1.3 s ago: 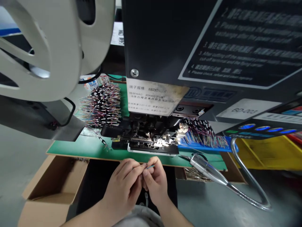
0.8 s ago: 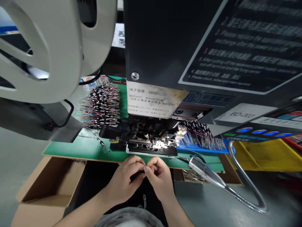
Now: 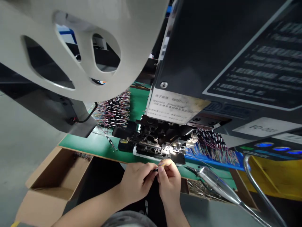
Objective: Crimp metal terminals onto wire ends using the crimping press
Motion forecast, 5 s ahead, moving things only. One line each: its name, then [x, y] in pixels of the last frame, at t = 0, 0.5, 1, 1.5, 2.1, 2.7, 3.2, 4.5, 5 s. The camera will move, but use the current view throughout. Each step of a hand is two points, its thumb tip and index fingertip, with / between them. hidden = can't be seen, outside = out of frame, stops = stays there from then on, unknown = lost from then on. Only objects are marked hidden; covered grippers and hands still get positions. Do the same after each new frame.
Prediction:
black-sleeved multicolor wire cable: [155, 170] [158, 162] [164, 160] stops
left hand: [155, 172]/[158, 172] [163, 165]/[162, 166] [163, 164]/[166, 162] [163, 163]/[167, 161] [161, 163]/[165, 162] [162, 162]/[166, 159] [163, 163]/[167, 161] [165, 163]/[166, 163] [161, 163]/[165, 162]
right hand: [160, 164]/[160, 166] [165, 158]/[165, 155] [169, 157]/[169, 155] [167, 157]/[165, 153] [166, 156]/[167, 154] [168, 155]/[164, 151] [168, 156]/[167, 160] [170, 157]/[169, 162] [168, 157]/[165, 152]

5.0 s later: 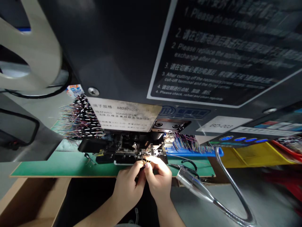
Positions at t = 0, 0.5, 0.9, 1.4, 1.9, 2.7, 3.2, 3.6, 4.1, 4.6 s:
left hand: [142, 170]/[147, 167] [143, 169]/[147, 166] [143, 169]/[145, 170] [142, 169]/[144, 172] [142, 168]/[144, 171] [144, 169]/[144, 174] [143, 170]/[145, 172] [142, 168]/[146, 166] stops
right hand: [147, 161]/[144, 157] [147, 161]/[146, 159] [147, 161]/[146, 161] [147, 162]/[146, 163] [146, 162]/[146, 162] [146, 163]/[148, 173] [147, 162]/[145, 158] [147, 161]/[145, 157] [149, 162]/[148, 166] [147, 162]/[145, 161]

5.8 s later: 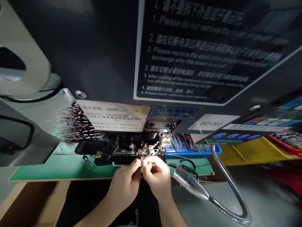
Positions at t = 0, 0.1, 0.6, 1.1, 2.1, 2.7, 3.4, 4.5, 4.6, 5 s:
right hand: [144, 162]/[142, 164] [144, 163]/[144, 166] [144, 163]/[142, 165] [145, 162]/[145, 163] [144, 164]/[143, 157] [144, 164]/[139, 166] [144, 163]/[142, 160] [144, 162]/[141, 159] [144, 162]/[141, 158] [144, 162]/[143, 162]

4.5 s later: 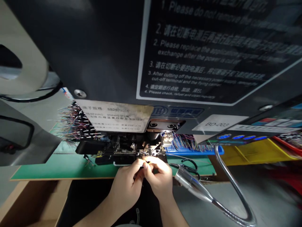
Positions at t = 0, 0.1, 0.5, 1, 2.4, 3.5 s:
right hand: [145, 163]/[142, 160] [145, 162]/[142, 158] [145, 162]/[145, 162] [146, 162]/[147, 166] [145, 161]/[144, 159] [144, 162]/[144, 161]

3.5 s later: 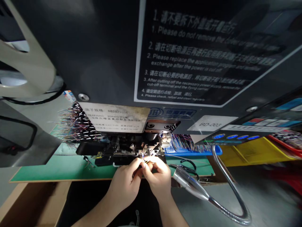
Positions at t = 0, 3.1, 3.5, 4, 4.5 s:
black-sleeved multicolor wire cable: [86, 158] [71, 186] [101, 207] [110, 196] [113, 193]
left hand: [137, 171]/[144, 170] [82, 182]/[87, 179] [106, 203]/[109, 187] [121, 185]/[122, 191] [116, 188]/[116, 194]

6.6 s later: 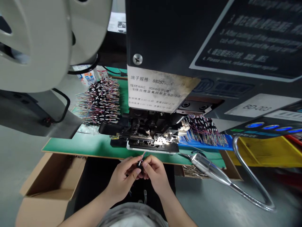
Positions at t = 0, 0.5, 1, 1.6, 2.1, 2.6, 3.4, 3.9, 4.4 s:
black-sleeved multicolor wire cable: [140, 164] [139, 168] [141, 165] [149, 160] [155, 162] [160, 155] [157, 153] [157, 152] [157, 150]
left hand: [140, 168]/[142, 157] [141, 171]/[144, 167] [144, 166]/[145, 164] [151, 163]/[154, 158] [160, 165]/[161, 166] [169, 160]/[162, 157] [160, 157]/[162, 157] [159, 155]/[163, 153] [159, 154]/[162, 150]
right hand: [143, 161]/[144, 168] [140, 164]/[142, 169] [143, 160]/[142, 163] [156, 154]/[156, 160] [158, 156]/[160, 161] [163, 149]/[163, 155] [160, 149]/[159, 145] [160, 148]/[158, 144] [159, 146]/[158, 146]

